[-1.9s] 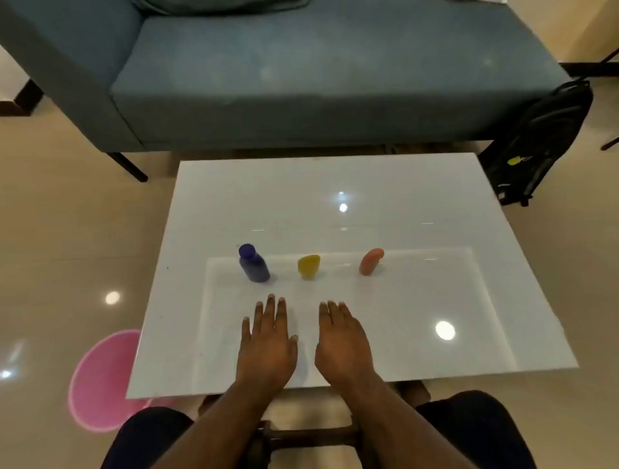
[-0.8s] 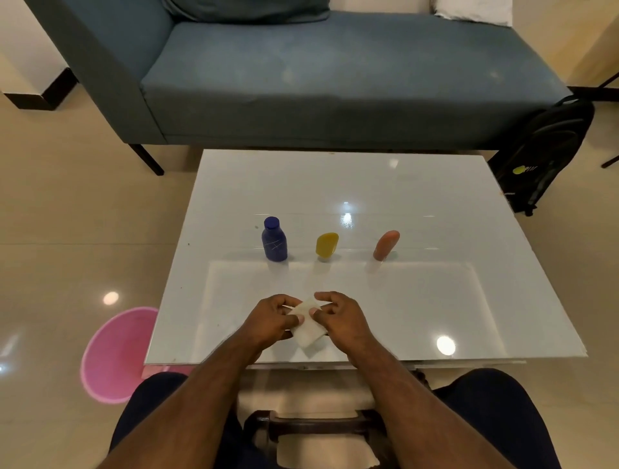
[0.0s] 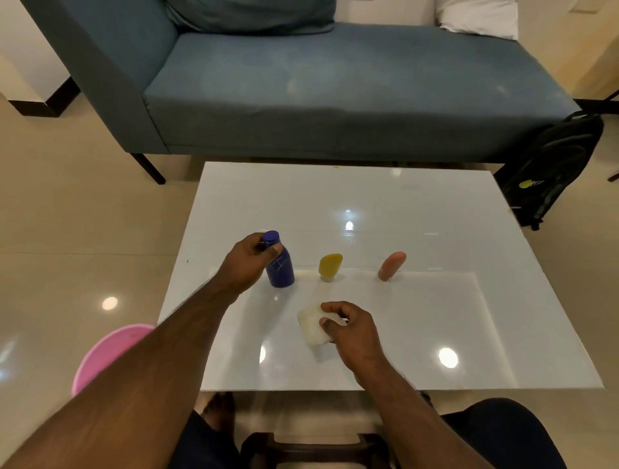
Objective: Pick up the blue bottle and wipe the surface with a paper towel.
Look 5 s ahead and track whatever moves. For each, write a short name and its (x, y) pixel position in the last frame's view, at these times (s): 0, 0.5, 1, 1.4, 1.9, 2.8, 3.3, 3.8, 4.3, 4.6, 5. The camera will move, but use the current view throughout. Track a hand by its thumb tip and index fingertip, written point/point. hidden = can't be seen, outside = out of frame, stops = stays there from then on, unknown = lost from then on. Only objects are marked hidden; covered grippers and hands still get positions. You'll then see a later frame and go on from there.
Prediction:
blue bottle: (278, 262) (280, 334) (300, 371) (300, 380) (310, 372) (309, 362) (307, 357) (311, 353) (305, 332) (301, 327) (294, 323)
white paper towel: (315, 325) (325, 331) (325, 373) (295, 372) (306, 342) (317, 355) (310, 378) (314, 362) (293, 414) (297, 402) (297, 411)
left hand: (276, 246)/(273, 238) (262, 292)/(284, 297) (293, 352)/(315, 343) (271, 342)/(327, 340) (262, 342)/(328, 338) (278, 335)/(330, 334) (275, 331)/(329, 329) (270, 323)/(329, 316) (282, 315)/(328, 316) (281, 310)/(322, 307) (270, 307)/(313, 300)
right hand: (323, 317)/(324, 303) (341, 325)/(338, 304) (339, 347)/(336, 329) (313, 376)/(305, 346) (323, 353)/(315, 336) (338, 375)/(317, 361) (328, 389)/(313, 374) (320, 379)/(309, 367) (292, 440)/(286, 409) (303, 426)/(292, 397) (314, 424)/(297, 400)

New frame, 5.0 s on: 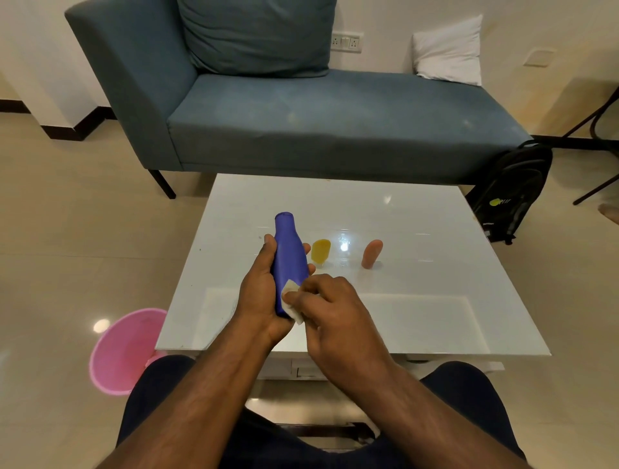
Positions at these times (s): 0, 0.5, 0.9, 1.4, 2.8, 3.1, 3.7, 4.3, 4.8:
blue bottle: (290, 265) (295, 273) (301, 277) (295, 263) (301, 262) (293, 262) (289, 255) (302, 263) (298, 260)
white paper towel: (291, 301) (305, 275) (307, 254) (295, 291) (289, 285) (304, 286) (294, 282) (317, 265) (303, 282)
left hand: (274, 240)/(304, 245) (282, 249)/(311, 253) (291, 250)/(315, 255) (283, 237)/(312, 247) (287, 242)/(316, 250) (276, 238)/(305, 246) (272, 236)/(303, 243) (291, 241)/(314, 245) (289, 238)/(318, 245)
right hand: (302, 309)/(291, 294) (312, 280)/(302, 270) (315, 256)/(307, 253) (301, 304)/(292, 287) (290, 306)/(283, 290) (311, 301)/(303, 279) (300, 298)/(294, 281) (320, 263)/(316, 256) (310, 278)/(305, 275)

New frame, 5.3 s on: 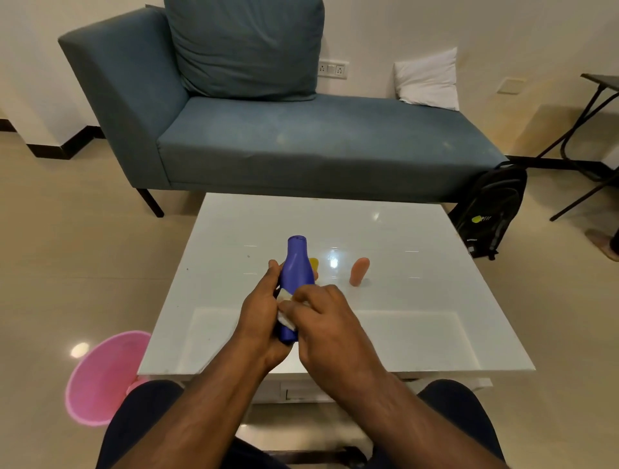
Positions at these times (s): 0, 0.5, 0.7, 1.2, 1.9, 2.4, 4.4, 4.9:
white paper towel: (284, 308) (303, 296) (312, 271) (305, 262) (301, 271) (291, 292) (311, 264) (306, 265)
left hand: (278, 262)/(311, 270) (280, 263)/(305, 265) (289, 266)/(308, 272) (284, 265)/(310, 279) (290, 264)/(316, 272) (286, 260)/(311, 268) (288, 261)/(307, 264) (281, 255)/(305, 259)
right hand: (294, 321)/(282, 305) (314, 298)/(305, 291) (316, 267)/(309, 261) (307, 265)/(305, 257) (294, 287)/(294, 266) (289, 312)/(289, 285) (319, 281)/(307, 269) (308, 271)/(306, 262)

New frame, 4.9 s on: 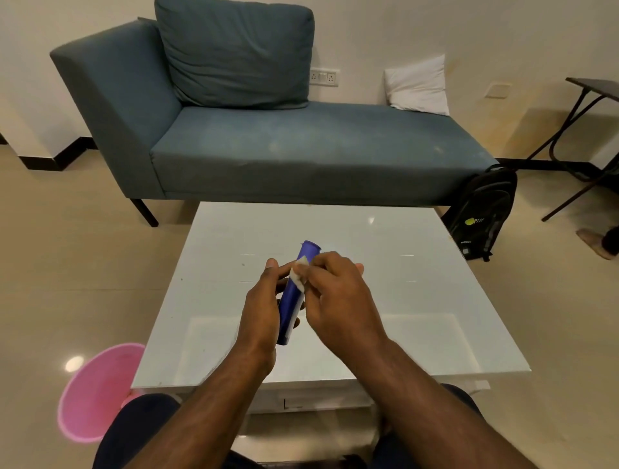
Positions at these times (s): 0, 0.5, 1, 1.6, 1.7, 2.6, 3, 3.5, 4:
blue bottle: (293, 296) (291, 293) (287, 295) (273, 289) (275, 292) (272, 281) (283, 282) (293, 291) (301, 294)
white paper towel: (298, 274) (295, 276) (296, 277) (289, 298) (289, 298) (288, 297) (290, 292) (290, 289) (307, 268)
left hand: (273, 264)/(297, 267) (284, 271)/(293, 269) (286, 270)/(296, 276) (276, 262)/(289, 268) (276, 264)/(287, 270) (271, 254)/(278, 263) (264, 257)/(300, 269) (284, 262)/(312, 275) (295, 266)/(308, 266)
right hand: (300, 280)/(298, 270) (298, 279)/(295, 273) (298, 280)/(291, 273) (296, 302)/(285, 293) (296, 307)/(287, 292) (301, 305)/(289, 291) (294, 293)/(290, 285) (293, 292)/(289, 286) (310, 271)/(309, 261)

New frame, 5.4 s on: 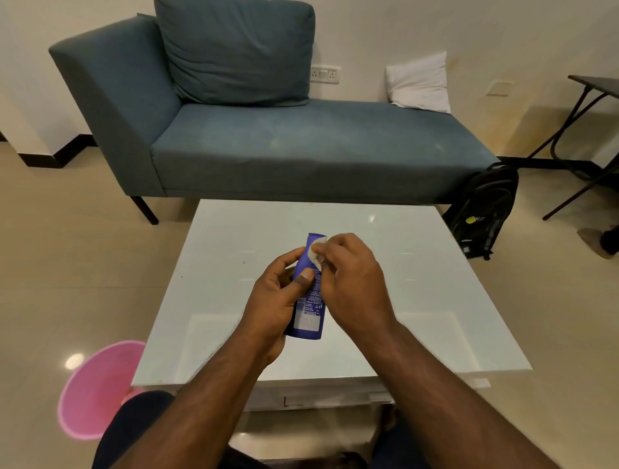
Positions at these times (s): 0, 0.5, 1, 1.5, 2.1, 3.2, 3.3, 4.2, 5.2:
blue bottle: (309, 292) (303, 282) (298, 275) (295, 258) (293, 258) (291, 262) (296, 261) (303, 265) (300, 271)
white paper towel: (315, 252) (306, 266) (298, 262) (293, 266) (292, 279) (305, 291) (302, 282) (298, 279) (314, 280)
left hand: (309, 273)/(305, 255) (284, 262)/(299, 255) (278, 249)/(302, 248) (278, 238)/(305, 246) (285, 242)/(299, 249) (280, 253)/(297, 257) (284, 256)/(302, 261) (290, 258)/(308, 267) (290, 262)/(307, 265)
right hand: (309, 271)/(313, 254) (302, 274)/(308, 258) (299, 277)/(296, 264) (287, 277)/(294, 254) (300, 287)/(294, 277) (302, 284)/(303, 274) (300, 277)/(298, 270) (299, 286)/(295, 275) (307, 271)/(318, 252)

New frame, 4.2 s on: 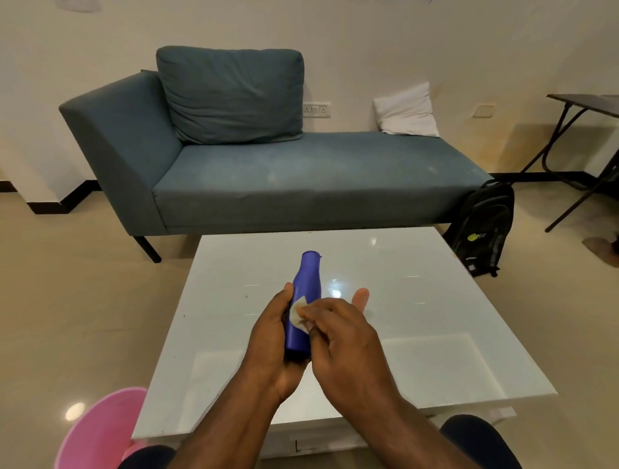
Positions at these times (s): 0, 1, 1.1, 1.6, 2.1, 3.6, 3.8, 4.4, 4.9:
blue bottle: (305, 298) (302, 304) (303, 306) (301, 290) (302, 296) (310, 317) (307, 298) (289, 292) (293, 290)
white paper towel: (299, 314) (315, 314) (318, 314) (310, 330) (317, 316) (306, 294) (305, 317) (314, 314) (307, 317)
left hand: (290, 291)/(310, 299) (291, 296)/(308, 297) (292, 296)/(309, 297) (289, 291)/(309, 296) (315, 302)/(313, 293) (279, 292)/(320, 293) (290, 292)/(319, 296) (280, 280)/(302, 282) (285, 282)/(307, 285)
right hand: (300, 322)/(295, 309) (308, 305)/(318, 284) (315, 305)/(318, 286) (305, 306)/(311, 295) (316, 298)/(319, 290) (318, 308)/(308, 297) (314, 319)/(306, 309) (317, 319)/(314, 307) (315, 322)/(313, 307)

